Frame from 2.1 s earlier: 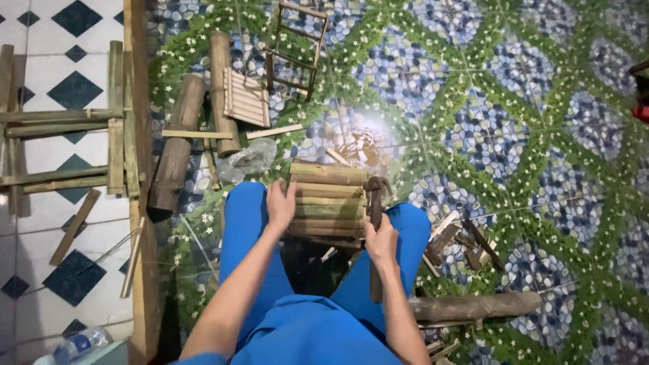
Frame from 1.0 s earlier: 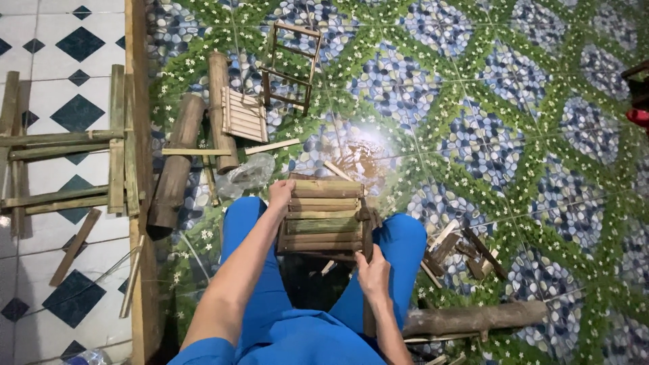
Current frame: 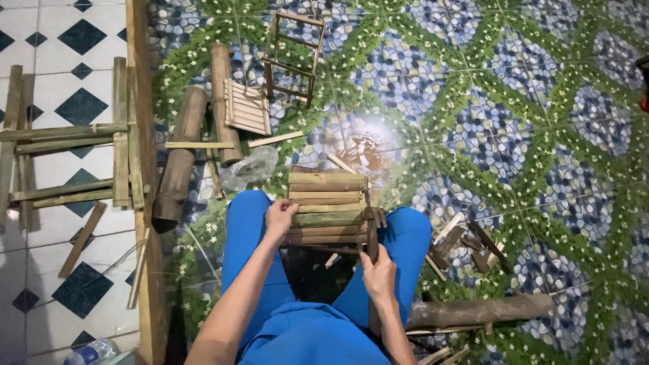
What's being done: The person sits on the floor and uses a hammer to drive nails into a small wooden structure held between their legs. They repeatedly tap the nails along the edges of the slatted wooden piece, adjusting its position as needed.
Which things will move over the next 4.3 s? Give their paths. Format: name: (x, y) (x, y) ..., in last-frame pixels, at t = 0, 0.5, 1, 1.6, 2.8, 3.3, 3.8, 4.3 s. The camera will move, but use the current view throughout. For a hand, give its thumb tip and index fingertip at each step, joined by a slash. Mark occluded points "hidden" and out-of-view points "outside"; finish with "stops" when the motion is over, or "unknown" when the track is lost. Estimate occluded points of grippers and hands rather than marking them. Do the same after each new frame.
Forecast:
small bamboo structure with green and brown slats: (327, 209) (340, 228) (340, 228) (340, 228) (340, 228) (340, 228) (371, 224) (361, 221)
left hand: (296, 205)/(292, 204) (297, 200)/(287, 194) outside outside outside/(453, 342) (288, 236)/(286, 228) (304, 258)/(290, 225) (306, 246)/(289, 226)
right hand: (363, 253)/(368, 243) (362, 254)/(367, 251) (365, 255)/(370, 253) (367, 256)/(373, 259) (371, 262)/(377, 262) (366, 265)/(371, 258) stops

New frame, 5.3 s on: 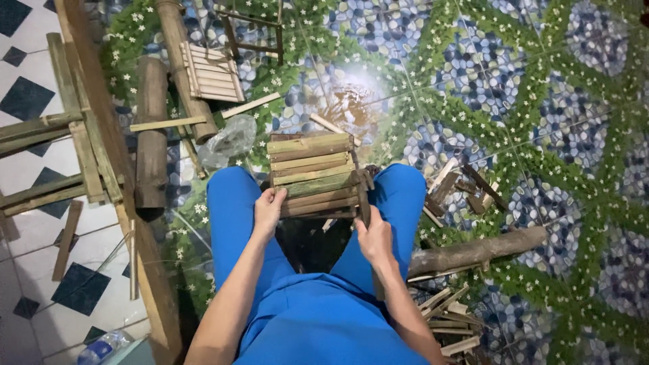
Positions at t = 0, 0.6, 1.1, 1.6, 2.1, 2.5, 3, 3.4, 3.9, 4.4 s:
claw hammer with wooden handle: (365, 212) (367, 224) (371, 229) (366, 211) (362, 201) (361, 195) (358, 189) (358, 176) (357, 182) (355, 181)
right hand: (356, 222)/(362, 210) (359, 237)/(365, 227) (366, 240)/(372, 231) (357, 219)/(364, 210) (352, 209)/(360, 199) (353, 203)/(360, 192) (351, 193)/(358, 183) (353, 182)/(358, 174) (351, 189)/(361, 177) (346, 189)/(357, 179)

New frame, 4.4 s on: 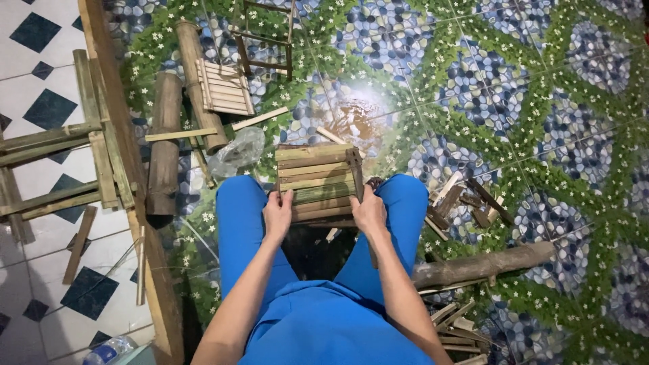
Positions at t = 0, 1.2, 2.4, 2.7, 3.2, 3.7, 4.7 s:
claw hammer with wooden handle: (360, 192) (363, 202) (367, 215) (366, 212) (365, 204) (361, 194) (363, 179)
left hand: (290, 192)/(283, 196) (280, 180)/(279, 184) (279, 182)/(281, 192) (280, 184)/(285, 196) (286, 184)/(281, 193) stops
right hand: (351, 199)/(362, 189) (354, 213)/(360, 207) (358, 225)/(363, 222) (356, 220)/(364, 215) (355, 213)/(365, 203) (355, 203)/(367, 192) (356, 185)/(362, 180)

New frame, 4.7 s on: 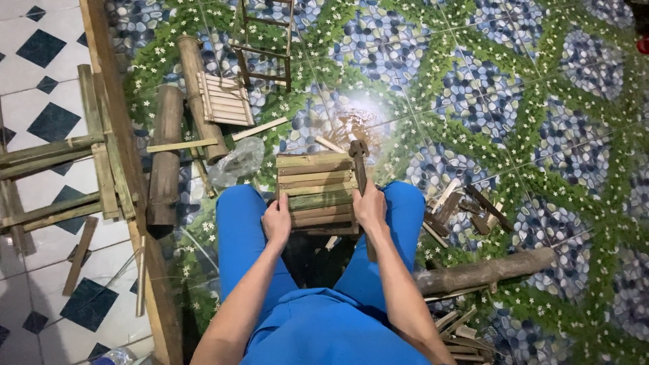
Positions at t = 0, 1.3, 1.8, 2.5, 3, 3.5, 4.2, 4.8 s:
claw hammer with wooden handle: (362, 185) (362, 203) (365, 209) (366, 213) (369, 221) (370, 234) (374, 241) (373, 229)
right hand: (356, 191)/(361, 185) (352, 212)/(364, 201) (354, 220)/(364, 212) (359, 223)/(362, 216) (358, 232)/(365, 225) (363, 244)/(372, 236) (367, 254)/(374, 246) (364, 240)/(373, 233)

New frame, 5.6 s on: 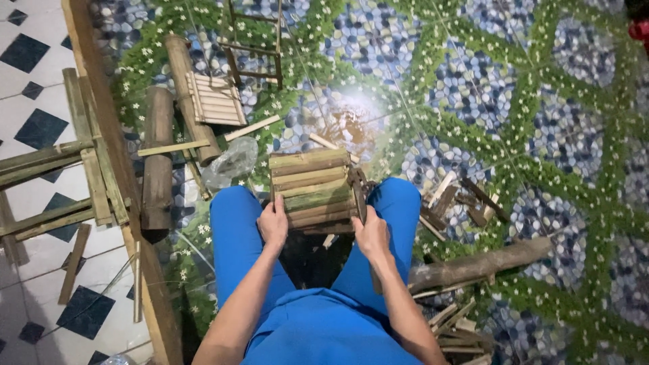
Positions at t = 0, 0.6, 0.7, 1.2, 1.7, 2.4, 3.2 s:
claw hammer with wooden handle: (361, 209) (357, 197) (358, 197) (356, 184) (354, 185) (357, 194) (361, 200)
left hand: (280, 197)/(282, 212) (279, 198)/(281, 208) (280, 198)/(281, 209) (282, 200)/(283, 211) (281, 201)/(282, 211) (286, 200)/(278, 217) (283, 167)/(280, 173)
right hand: (354, 221)/(359, 214) (350, 209)/(359, 198) (350, 207)/(359, 196) (348, 194)/(357, 181) (347, 193)/(353, 186) (350, 203)/(362, 192) (353, 208)/(362, 198)

